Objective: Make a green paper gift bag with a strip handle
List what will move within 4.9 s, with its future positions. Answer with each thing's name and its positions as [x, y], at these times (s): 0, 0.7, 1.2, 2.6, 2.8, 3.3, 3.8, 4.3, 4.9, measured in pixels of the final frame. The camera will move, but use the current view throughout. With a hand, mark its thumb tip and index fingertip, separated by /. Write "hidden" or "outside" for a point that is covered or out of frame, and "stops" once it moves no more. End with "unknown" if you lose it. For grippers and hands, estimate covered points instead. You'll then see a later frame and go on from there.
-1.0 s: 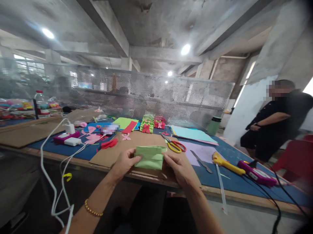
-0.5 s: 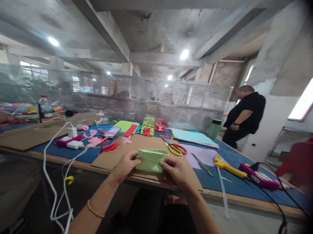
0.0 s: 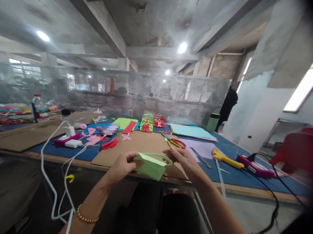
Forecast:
light green paper gift bag with strip handle: [152, 166] [154, 180] [155, 184] [152, 179] [152, 180] [153, 179] [154, 181] [154, 180] [149, 178]
left hand: [145, 164]/[145, 162] [150, 170]/[151, 172] [152, 173]/[151, 182] [148, 164]/[150, 169] [149, 166]/[151, 169] [152, 182]/[153, 167] [154, 184]/[149, 157] [153, 185]/[150, 158] [152, 178]/[148, 156]
right hand: [169, 148]/[162, 155] [158, 166]/[157, 175] [157, 160]/[161, 172] [157, 168]/[154, 170] [157, 169]/[156, 175] [157, 169]/[156, 175] [158, 169]/[160, 179] [158, 170]/[158, 176] [156, 177]/[155, 176]

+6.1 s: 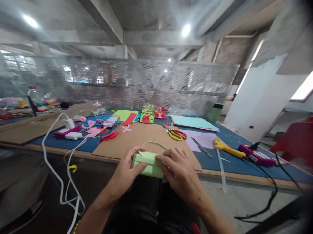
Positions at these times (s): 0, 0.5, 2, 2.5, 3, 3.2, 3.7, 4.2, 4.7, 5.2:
light green paper gift bag with strip handle: [149, 164] [149, 165] [150, 170] [147, 167] [148, 165] [151, 166] [157, 165] [148, 169] [146, 178] [146, 179]
left hand: [147, 162]/[144, 151] [148, 162]/[146, 152] [150, 166]/[150, 157] [145, 160]/[144, 155] [140, 159]/[138, 156] [141, 164]/[140, 161] [143, 164]/[139, 162] [142, 162]/[143, 161] [139, 161]/[146, 169] [141, 163]/[146, 170]
right hand: [161, 161]/[155, 160] [158, 165]/[156, 164] [153, 169]/[150, 165] [159, 169]/[154, 162] [178, 160]/[170, 153] [172, 163]/[158, 156] [165, 161]/[159, 164] [162, 182]/[158, 164] [165, 186]/[155, 173] [159, 183]/[153, 174]

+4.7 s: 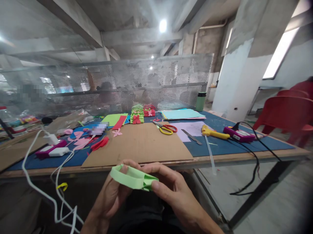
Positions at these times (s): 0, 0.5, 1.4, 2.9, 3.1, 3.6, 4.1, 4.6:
left hand: [128, 164]/[136, 169] [129, 165]/[137, 170] [131, 164]/[137, 171] [134, 170]/[138, 170] [133, 170]/[137, 169] [133, 170]/[138, 168] [132, 169]/[135, 168] [133, 163]/[136, 165]
right hand: [151, 184]/[143, 172] [147, 182]/[141, 174] [148, 183]/[141, 175] [144, 187]/[139, 174] [145, 183]/[140, 173] [155, 182]/[148, 180] [153, 176]/[151, 175] [144, 180]/[141, 176]

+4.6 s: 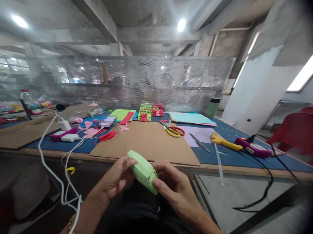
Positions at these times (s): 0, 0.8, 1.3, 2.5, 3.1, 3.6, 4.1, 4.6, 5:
light green paper gift bag with strip handle: [144, 172] [144, 172] [142, 172] [143, 172] [143, 171] [143, 172] [142, 169] [146, 168] [158, 166]
right hand: [152, 178]/[148, 173] [152, 177]/[147, 171] [151, 176]/[146, 171] [150, 176]/[145, 169] [152, 178]/[147, 173] [152, 174]/[146, 169] [157, 171]/[152, 168] [150, 181]/[153, 160] [166, 167]/[163, 160]

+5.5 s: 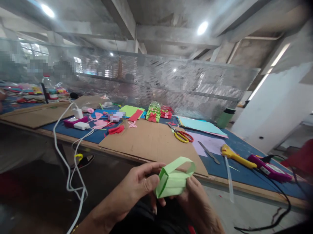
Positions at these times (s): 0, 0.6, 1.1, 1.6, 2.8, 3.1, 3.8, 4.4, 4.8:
light green paper gift bag with strip handle: [173, 180] [172, 181] [172, 182] [172, 182] [173, 195] [181, 194] [177, 187] [158, 165] [163, 171]
left hand: [163, 177]/[170, 167] [165, 190]/[171, 171] [164, 191]/[170, 173] [154, 175]/[155, 176] [168, 193]/[177, 199] [169, 195]/[186, 171] [175, 188]/[174, 162] [156, 166]/[157, 156] [159, 170]/[161, 158]

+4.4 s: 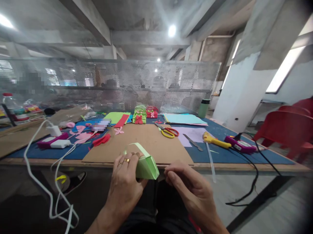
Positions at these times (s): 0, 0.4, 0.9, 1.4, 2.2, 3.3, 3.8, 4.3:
light green paper gift bag with strip handle: [146, 166] [150, 170] [150, 171] [150, 174] [151, 178] [148, 180] [148, 183] [147, 183]
left hand: [144, 167]/[143, 157] [147, 170]/[147, 158] [144, 170]/[147, 159] [140, 174]/[147, 161] [137, 180]/[150, 165] [142, 185]/[152, 169] [143, 187]/[154, 179] [140, 186]/[153, 179]
right hand: [169, 174]/[165, 173] [160, 175]/[159, 175] [167, 171]/[164, 172] [162, 170]/[160, 175] [165, 174]/[162, 177] [154, 172]/[158, 177] [157, 180]/[159, 178] [154, 175]/[159, 179]

